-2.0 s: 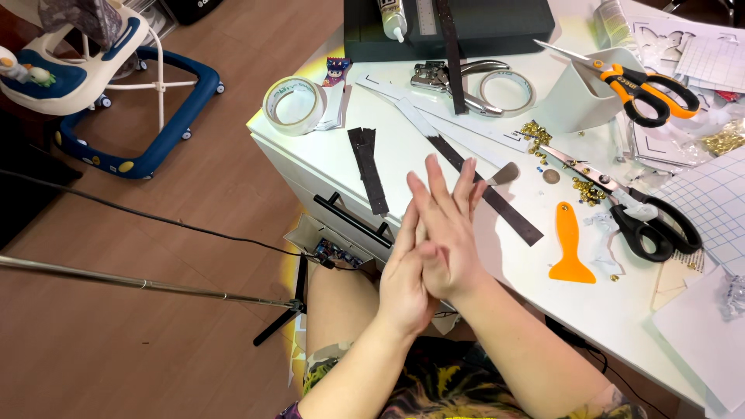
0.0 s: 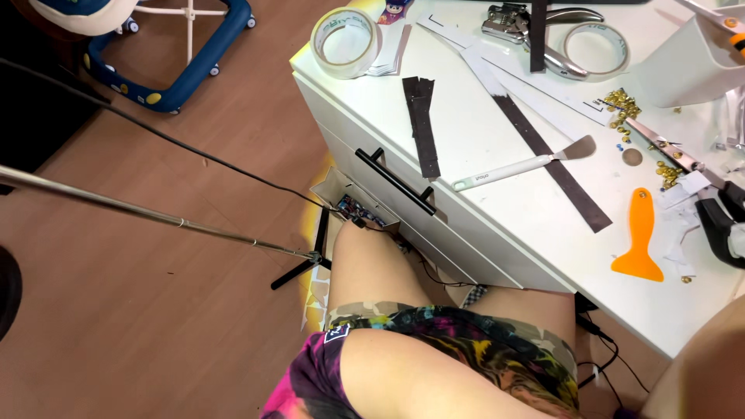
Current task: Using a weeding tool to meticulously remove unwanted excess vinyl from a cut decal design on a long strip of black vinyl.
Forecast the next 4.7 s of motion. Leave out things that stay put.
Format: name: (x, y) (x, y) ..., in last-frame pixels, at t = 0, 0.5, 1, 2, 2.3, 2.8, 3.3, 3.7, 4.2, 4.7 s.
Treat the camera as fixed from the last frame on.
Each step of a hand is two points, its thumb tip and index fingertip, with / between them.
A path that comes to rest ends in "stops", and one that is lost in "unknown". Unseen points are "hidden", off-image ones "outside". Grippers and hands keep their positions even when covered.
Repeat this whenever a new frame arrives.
white-handled Cricut spatula tool: (524, 165) (524, 165) (507, 161) (671, 153) (702, 131) (678, 139) (673, 133) (724, 127) (647, 153) (564, 210)
long black vinyl strip with white end: (533, 137) (533, 137) (533, 137) (533, 137) (533, 137) (533, 137) (533, 137) (533, 145) (499, 199) (501, 194)

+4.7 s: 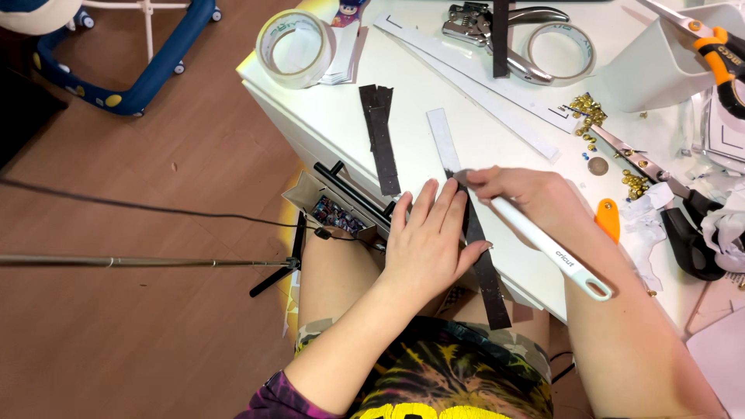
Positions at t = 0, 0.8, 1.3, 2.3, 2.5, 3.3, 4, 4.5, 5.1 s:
white-handled Cricut spatula tool: (533, 233) (514, 241) (556, 163) (511, 225) (540, 185) (521, 232) (472, 198) (547, 216) (487, 220)
long black vinyl strip with white end: (468, 216) (478, 205) (477, 219) (479, 213) (480, 216) (478, 211) (470, 192) (484, 191) (484, 210)
left hand: (490, 245)/(463, 192) (460, 218)/(472, 195) (459, 217)/(470, 196) (460, 214)/(471, 195) (461, 216)/(471, 196) (461, 215)/(472, 196) (461, 210)/(470, 194) (468, 209)/(473, 195) (446, 246)/(465, 199)
right hand: (486, 200)/(478, 195) (481, 200)/(482, 201) (472, 170)/(476, 161) (479, 185)/(474, 187) (473, 176)/(471, 170) (486, 194)/(480, 196) (468, 148)/(455, 151) (482, 183)/(476, 179) (468, 176)/(466, 180)

